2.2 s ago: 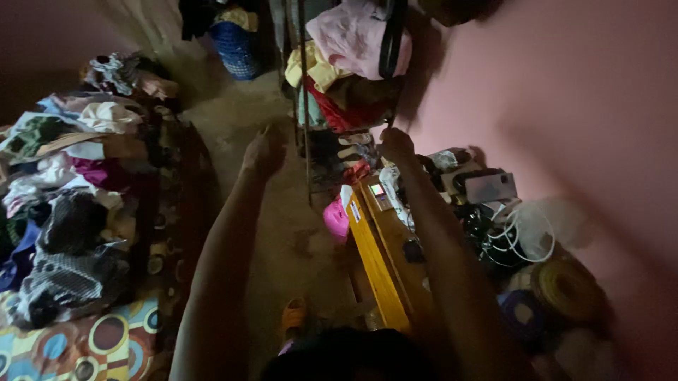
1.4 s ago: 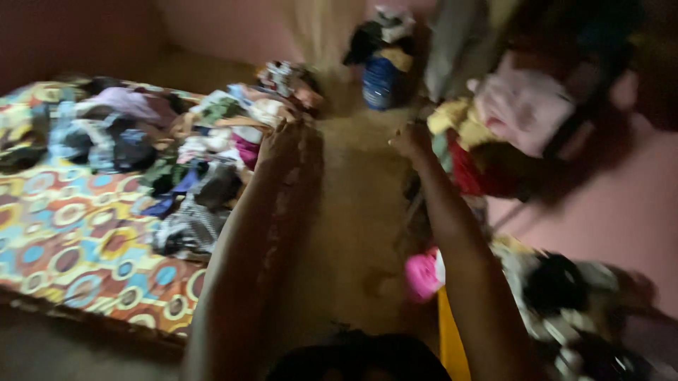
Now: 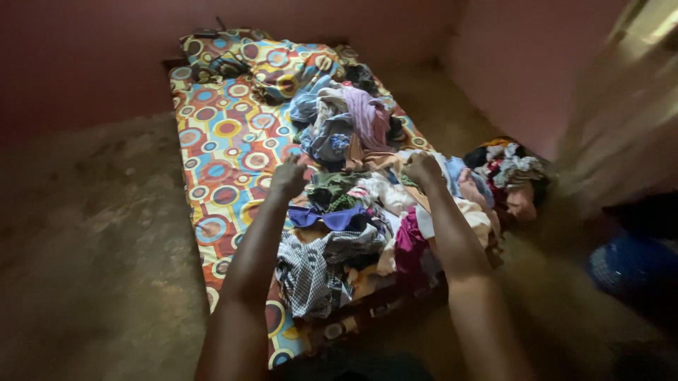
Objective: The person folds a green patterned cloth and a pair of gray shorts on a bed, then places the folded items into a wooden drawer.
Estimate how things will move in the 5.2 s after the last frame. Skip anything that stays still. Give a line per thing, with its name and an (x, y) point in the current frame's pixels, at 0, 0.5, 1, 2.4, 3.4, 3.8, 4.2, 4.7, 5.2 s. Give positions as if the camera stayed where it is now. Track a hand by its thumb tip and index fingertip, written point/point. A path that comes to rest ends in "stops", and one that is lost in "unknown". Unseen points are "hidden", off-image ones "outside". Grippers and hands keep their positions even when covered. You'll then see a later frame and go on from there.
green patterned cloth: hidden (343, 198) (343, 198) (370, 197) (409, 171) (538, 198) (615, 206) (639, 208) outside
left hand: (307, 182)/(305, 168) (306, 190)/(309, 184) (316, 194)/(317, 187) (287, 186)/(284, 176) (387, 152)/(393, 127) (498, 170)/(499, 171) (585, 137)/(586, 151) (636, 168)/(654, 146) (615, 105)/(609, 81)
right hand: (403, 168)/(409, 163) (370, 177)/(375, 171) (350, 207)/(350, 194) (362, 162)/(364, 157) (465, 97)/(463, 86) (602, 142)/(607, 129) (675, 187)/(676, 180) outside outside

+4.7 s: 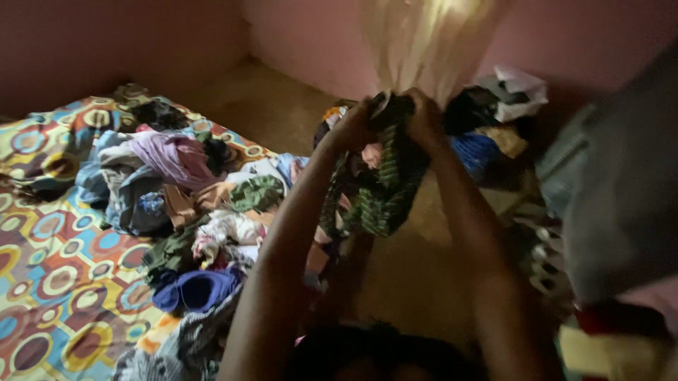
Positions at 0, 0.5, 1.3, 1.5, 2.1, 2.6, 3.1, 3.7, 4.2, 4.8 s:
green patterned cloth: (388, 169) (422, 92) (353, 35) (332, 22) (228, 20) (162, 18) (103, 35) (44, 27) (24, 10) (50, 67)
left hand: (374, 129)/(375, 104) (345, 68)/(328, 48) (347, 35)/(346, 32) (331, 11)/(332, 10) outside/(175, 3) outside (28, 9)/outside outside outside outside
right hand: (405, 108)/(402, 96) (438, 37)/(441, 30) outside outside outside outside/(156, 1) outside outside outside (19, 11)/(12, 12)

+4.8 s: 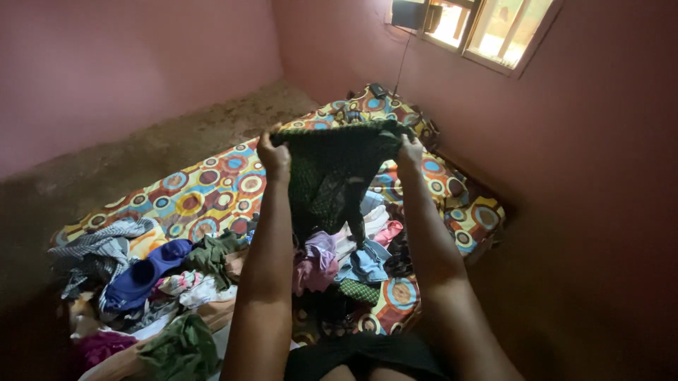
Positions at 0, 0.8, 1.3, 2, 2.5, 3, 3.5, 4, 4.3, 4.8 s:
green patterned cloth: (331, 171) (356, 157) (347, 188) (338, 189) (358, 188) (347, 191) (339, 189) (333, 187) (319, 193) (337, 197)
left hand: (284, 140)/(275, 120) (348, 163)/(353, 153) (322, 173)/(323, 161) (315, 172)/(312, 181) (337, 188)/(338, 181) (329, 171)/(335, 177) (318, 165)/(323, 167) (266, 150)/(275, 152) (263, 146)/(270, 146) (285, 142)/(318, 151)
right hand: (402, 132)/(400, 128) (377, 133)/(368, 126) (373, 162)/(375, 156) (376, 149)/(360, 145) (388, 149)/(377, 150) (358, 154)/(356, 152) (345, 149)/(344, 151) (388, 148)/(383, 148) (406, 152)/(400, 153) (366, 172)/(356, 179)

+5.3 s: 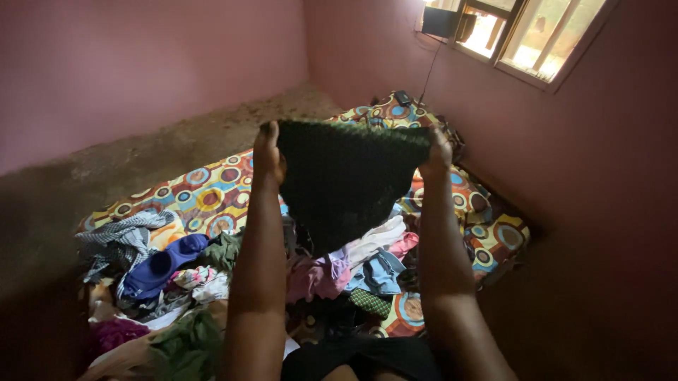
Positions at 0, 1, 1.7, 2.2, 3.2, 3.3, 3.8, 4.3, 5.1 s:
green patterned cloth: (344, 175) (352, 147) (325, 142) (324, 163) (340, 116) (351, 107) (333, 196) (356, 158) (340, 167)
left hand: (271, 125)/(274, 120) (280, 75)/(285, 74) (263, 85)/(245, 56) (226, 80)/(219, 82) (222, 51)/(220, 51) (251, 66)/(249, 64) (344, 110)/(337, 112) (313, 173)/(311, 173) (293, 107)/(289, 98)
right hand: (435, 127)/(426, 127) (459, 112)/(434, 110) (430, 104)/(432, 85) (447, 89)/(444, 83) (482, 74)/(485, 68) (469, 84)/(474, 77) (343, 163)/(339, 156) (379, 120)/(379, 117) (446, 119)/(435, 123)

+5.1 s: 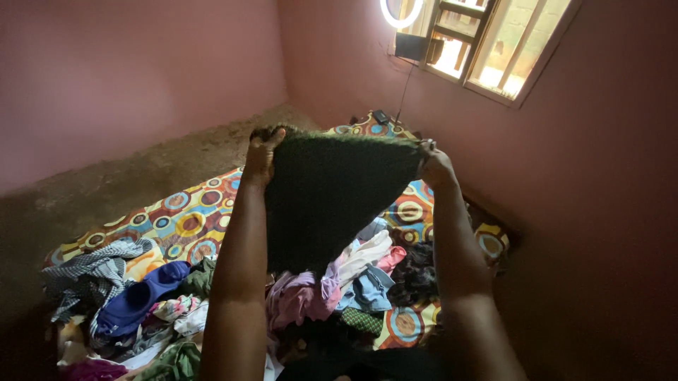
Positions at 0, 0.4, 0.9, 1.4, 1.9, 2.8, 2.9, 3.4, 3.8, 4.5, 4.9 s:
green patterned cloth: (328, 188) (331, 202) (312, 225) (318, 178) (321, 251) (324, 261) (322, 262) (319, 259) (318, 247) (321, 237) (315, 240)
left hand: (281, 132)/(276, 124) (285, 159)/(277, 159) (264, 184)/(259, 180) (264, 178)/(263, 174) (290, 256)/(279, 248) (334, 284)/(330, 260) (336, 288)/(329, 266) (314, 303)/(324, 283) (302, 276)/(301, 270) (335, 248)/(322, 230) (320, 264)/(316, 235)
right hand: (427, 138)/(417, 143) (398, 164)/(397, 167) (364, 187)/(369, 188) (376, 163)/(377, 155) (358, 242)/(370, 234) (328, 278)/(333, 258) (327, 278)/(332, 259) (323, 284)/(328, 265) (352, 259)/(354, 255) (362, 220)/(363, 219) (328, 255)/(324, 231)

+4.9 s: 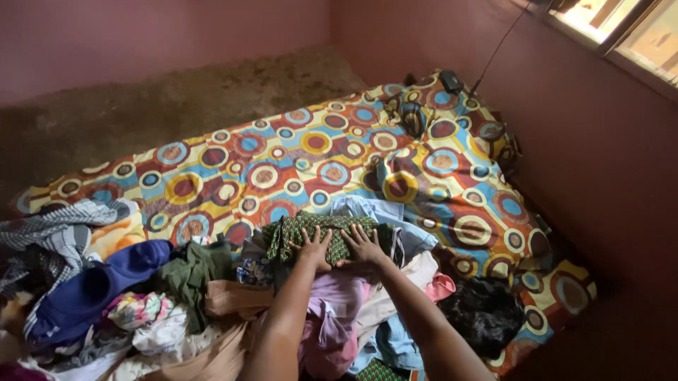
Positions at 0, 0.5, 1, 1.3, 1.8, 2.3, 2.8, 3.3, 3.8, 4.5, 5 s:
green patterned cloth: (328, 239) (338, 208) (311, 187) (265, 208) (178, 275) (169, 327) stops
gray shorts: (257, 254) (257, 254) (257, 254) (257, 254) (257, 254) (257, 254) (257, 254) (257, 254) (257, 254) (283, 249) (292, 255)
left hand: (329, 272)/(330, 230) (326, 192)/(338, 184) (270, 180)/(299, 174) (261, 215)/(254, 206) (173, 277)/(168, 269) (211, 269)/(189, 258) (327, 265)/(324, 231) (316, 240)/(323, 231) (320, 244)/(308, 235) (308, 257)/(315, 250) (290, 254)/(279, 232)
right hand: (341, 263)/(343, 228) (338, 236)/(345, 198) (327, 212)/(321, 189) (304, 239)/(308, 204) (289, 280)/(288, 250) (317, 258)/(325, 229) (358, 246)/(364, 229) (325, 233)/(329, 235) (324, 222)/(326, 216) (324, 226)/(331, 227) (321, 200)/(333, 209)

